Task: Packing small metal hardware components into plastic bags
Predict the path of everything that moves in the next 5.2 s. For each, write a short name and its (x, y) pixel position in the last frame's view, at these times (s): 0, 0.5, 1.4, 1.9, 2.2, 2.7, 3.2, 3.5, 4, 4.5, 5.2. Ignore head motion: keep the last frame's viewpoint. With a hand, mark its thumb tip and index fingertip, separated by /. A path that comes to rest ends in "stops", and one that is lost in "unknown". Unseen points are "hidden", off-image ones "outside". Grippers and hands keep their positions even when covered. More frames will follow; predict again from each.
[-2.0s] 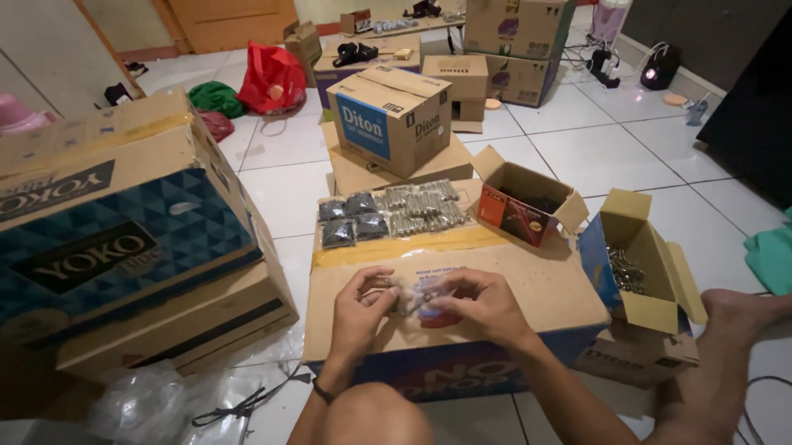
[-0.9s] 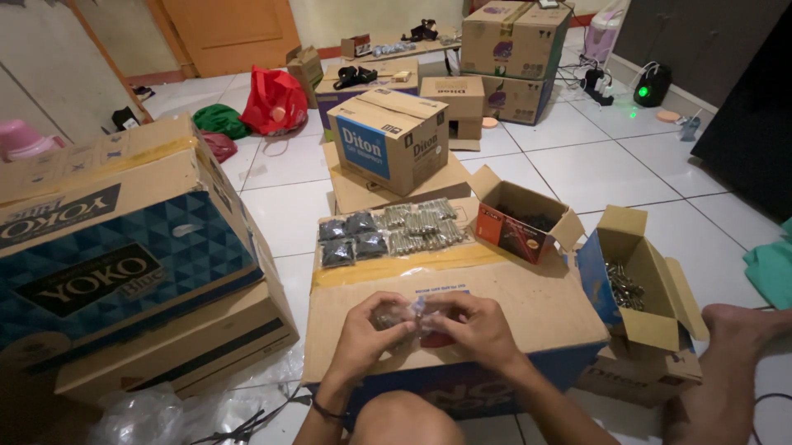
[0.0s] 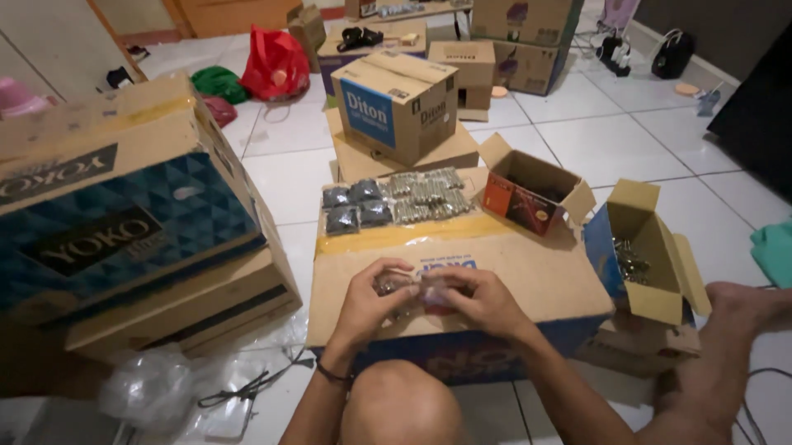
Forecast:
clear plastic bag of metal bolts: (413, 293) (414, 291) (422, 290) (423, 294) (430, 290) (430, 289) stops
left hand: (419, 291)/(411, 265) (422, 292)/(417, 265) (412, 289)/(405, 253) (416, 288)/(408, 262) (418, 293)/(408, 261) (417, 290)/(409, 264) (409, 276)/(411, 261) (429, 302)/(427, 281) (417, 284)/(410, 272) (416, 287)/(413, 273) (413, 290)/(411, 271)
right hand: (440, 296)/(422, 273) (438, 296)/(433, 283) (435, 301)/(433, 281) (441, 297)/(436, 288) (429, 310)/(433, 283) (439, 302)/(443, 291) (448, 288)/(447, 281) (451, 288)/(464, 285) (440, 295)/(451, 288) (443, 292)/(451, 285) (442, 301)/(438, 280)

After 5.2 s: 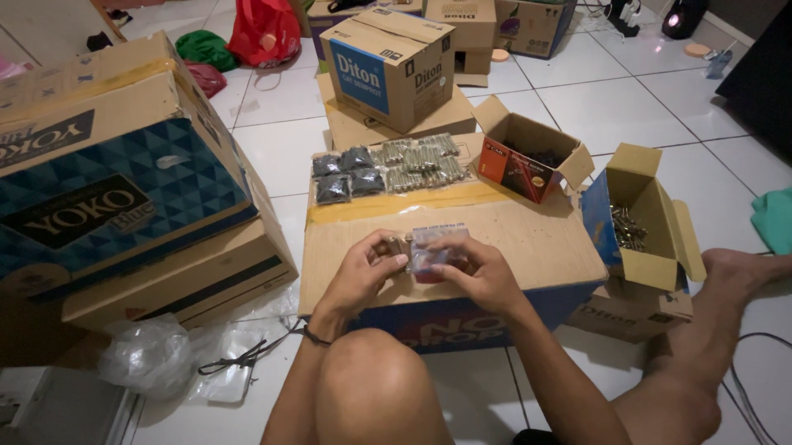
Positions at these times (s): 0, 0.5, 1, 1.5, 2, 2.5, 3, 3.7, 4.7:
clear plastic bag of metal bolts: (426, 252) (426, 255) (427, 254) (424, 256) (423, 256) (426, 253) (419, 255) (400, 246) (410, 247)
left hand: (407, 259)/(405, 240) (413, 262)/(412, 240) (418, 262)/(409, 238) (410, 259)/(400, 244) (408, 257)/(401, 242) (407, 253)/(398, 242) (404, 255)/(398, 240) (380, 238)/(383, 222) (385, 245)/(384, 227)
right hand: (435, 269)/(431, 248) (435, 270)/(427, 249) (427, 278)/(420, 245) (429, 273)/(426, 246) (426, 277)/(420, 249) (430, 274)/(424, 257) (434, 272)/(438, 268) (637, 217)/(639, 207) (603, 234)/(603, 212)

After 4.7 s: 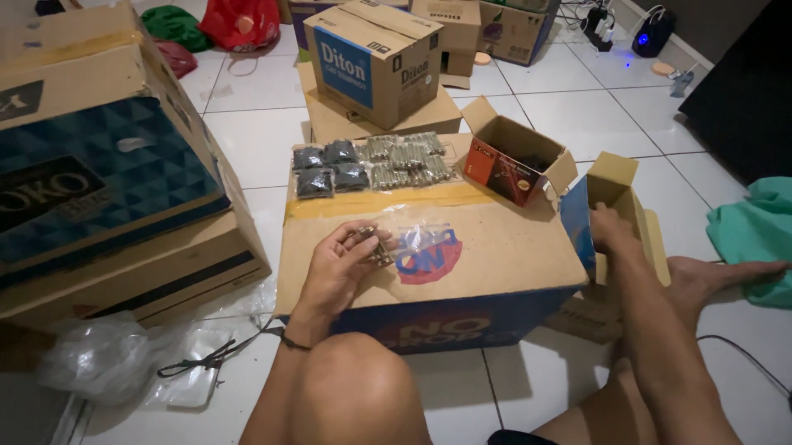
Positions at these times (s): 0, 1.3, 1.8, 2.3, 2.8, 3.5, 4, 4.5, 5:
clear plastic bag of metal bolts: (398, 245) (411, 242) (413, 246) stops
metal bolt: hidden (605, 221) (581, 215) (462, 226) (432, 252) hidden hidden hidden hidden
left hand: (373, 242)/(372, 224) (384, 245)/(385, 229) (389, 249)/(388, 238) (392, 248)/(388, 230) (394, 252)/(389, 234) (393, 249)/(390, 231) (397, 248)/(392, 230) (392, 244)/(392, 235) (395, 247)/(393, 228)
right hand: (577, 238)/(577, 216) (603, 229)/(608, 216) (575, 222)/(578, 210) (455, 235)/(471, 216) (436, 268)/(422, 253) (430, 258)/(433, 254) (428, 259)/(421, 251) (437, 259)/(426, 250) (444, 257)/(432, 249)

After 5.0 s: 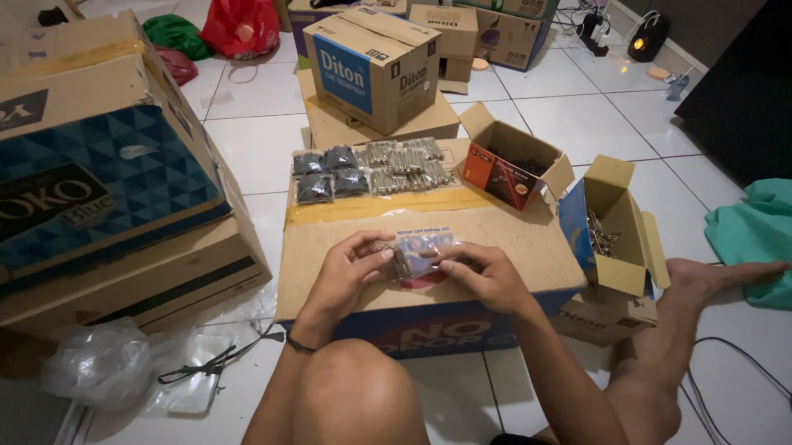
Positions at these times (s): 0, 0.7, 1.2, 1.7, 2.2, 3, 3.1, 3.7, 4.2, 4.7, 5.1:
metal bolt: hidden hidden hidden hidden hidden hidden hidden (608, 220) (616, 224) (484, 226) (435, 238)
left hand: (394, 253)/(392, 234) (392, 255)/(388, 240) (391, 254)/(387, 230) (369, 242)/(379, 235) (376, 245)/(385, 232) (378, 241)/(388, 229) (379, 241)/(387, 230) (382, 242)/(390, 235) stops
right hand: (442, 263)/(431, 255) (444, 260)/(434, 256) (487, 253)/(477, 248) (587, 254)/(589, 210) (570, 248)/(573, 228) (580, 239)/(585, 228) (582, 235)/(588, 225) (611, 224)/(612, 216) (619, 222)/(615, 212) (492, 218)/(505, 210) (464, 225)/(440, 230)

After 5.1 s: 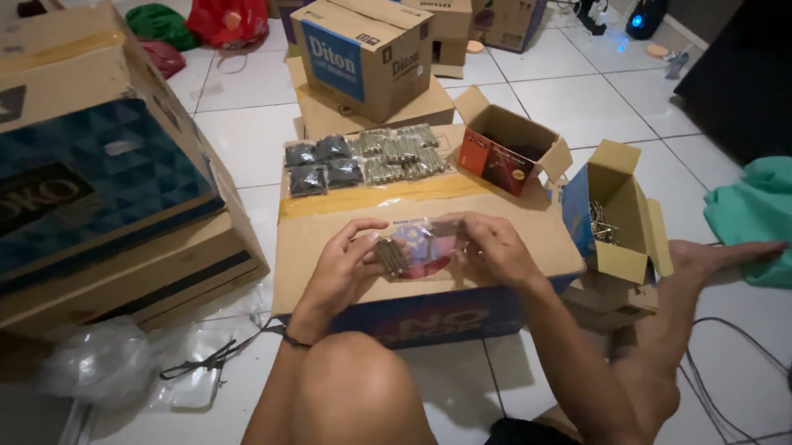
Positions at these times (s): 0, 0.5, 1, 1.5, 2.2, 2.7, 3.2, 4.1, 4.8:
metal bolt: hidden hidden hidden hidden hidden hidden hidden (609, 183) (627, 176)
right hand: (462, 214)/(438, 220) (422, 262)/(407, 236) (588, 198)/(588, 182) (588, 237)/(581, 176) (574, 207)/(588, 200) (590, 212)/(591, 206) (595, 202)/(607, 186) (608, 188)/(614, 185) (623, 178)/(627, 172)

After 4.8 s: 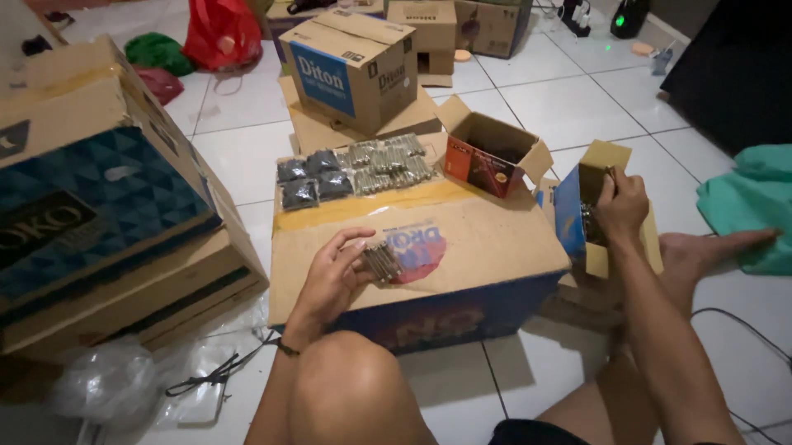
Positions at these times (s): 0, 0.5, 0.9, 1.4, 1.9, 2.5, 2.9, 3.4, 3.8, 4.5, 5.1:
metal bolt: (611, 174) (620, 177) (500, 218) (443, 232) (420, 249) hidden hidden hidden hidden hidden hidden
right hand: (607, 177)/(611, 171) (621, 184)/(623, 172) (508, 224)/(506, 210) (436, 241)/(449, 223) (439, 243)/(416, 243) (585, 237)/(578, 206) (568, 233)/(564, 207) (563, 221)/(569, 200) (569, 222)/(580, 206) (574, 227)/(574, 223) (586, 210)/(585, 199)

